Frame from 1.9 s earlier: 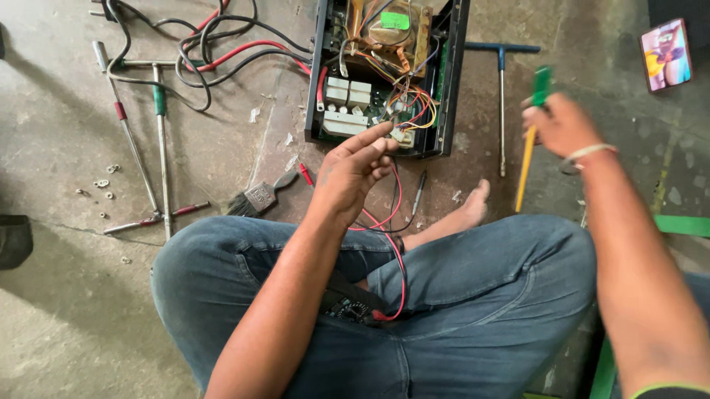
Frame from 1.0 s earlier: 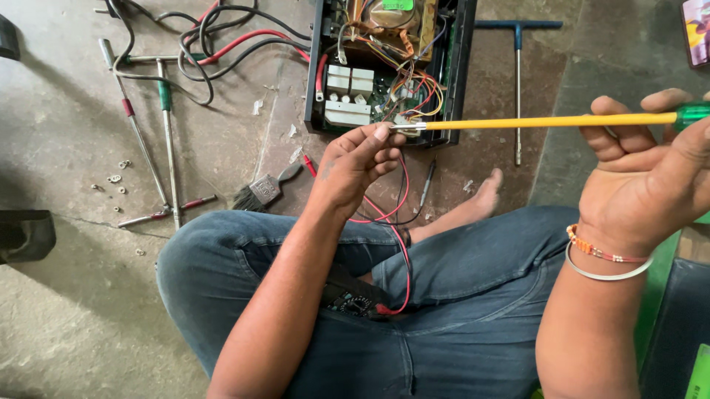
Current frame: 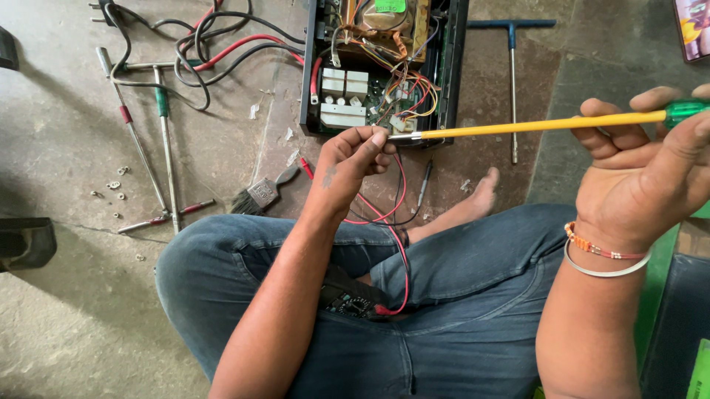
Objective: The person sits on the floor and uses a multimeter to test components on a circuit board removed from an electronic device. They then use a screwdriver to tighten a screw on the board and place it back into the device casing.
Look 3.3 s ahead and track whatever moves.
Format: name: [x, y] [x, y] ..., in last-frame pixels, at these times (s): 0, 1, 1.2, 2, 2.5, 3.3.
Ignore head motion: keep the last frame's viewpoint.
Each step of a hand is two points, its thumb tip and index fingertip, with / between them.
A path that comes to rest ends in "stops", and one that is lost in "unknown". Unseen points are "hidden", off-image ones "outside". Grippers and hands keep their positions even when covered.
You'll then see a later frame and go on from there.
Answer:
long yellow screwdriver with green handle: [582, 122] [565, 117] [565, 117] [586, 122] [569, 195] [482, 210]
left hand: [379, 135]/[389, 135] [380, 135]/[386, 143] [382, 137]/[385, 147] [374, 150]/[378, 155] [390, 172]/[394, 174] [411, 184]/[415, 188]
right hand: [689, 144]/[679, 112] [528, 112]/[514, 117] [522, 114]/[510, 118] [512, 130]/[502, 120] [519, 203]/[507, 180] [532, 221]/[505, 210]

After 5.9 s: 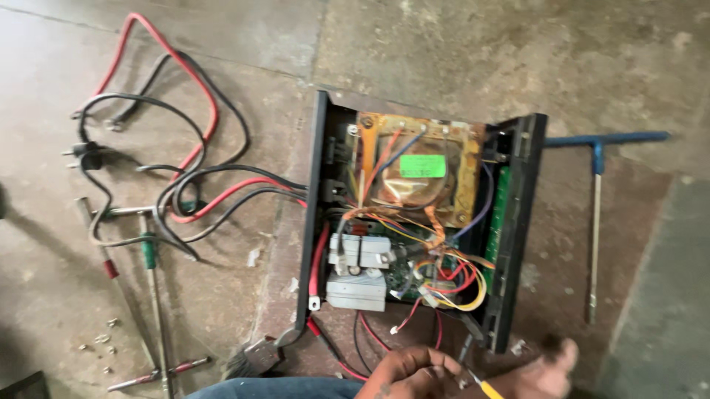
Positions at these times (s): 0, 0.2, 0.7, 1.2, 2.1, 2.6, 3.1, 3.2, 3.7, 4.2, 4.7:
long yellow screwdriver with green handle: [493, 392] outside [678, 320] [561, 303] [543, 317] stops
left hand: [435, 372]/[450, 378] [429, 366]/[430, 374] [392, 339]/[369, 354] [400, 353]/[366, 363] [381, 336]/[362, 322] [367, 320]/[376, 275] [360, 306]/[370, 280] [357, 312]/[370, 281] [365, 318]/[369, 277] [367, 312]/[370, 281] [367, 312]/[370, 281]
right hand: outside outside [602, 323]/[621, 341] [572, 332]/[578, 327] [454, 345]/[470, 304] outside/[457, 334] outside/[439, 361] [436, 391]/[452, 375] [458, 362]/[505, 377] [416, 374]/[454, 276] [431, 378]/[441, 321]

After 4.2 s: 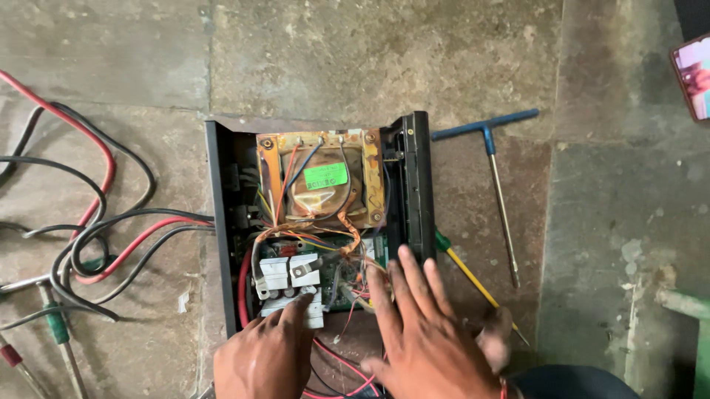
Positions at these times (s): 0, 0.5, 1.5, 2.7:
right hand: [364, 370]/[376, 265] [382, 369]/[381, 311] [404, 358]/[391, 295] [359, 247]/[360, 227]

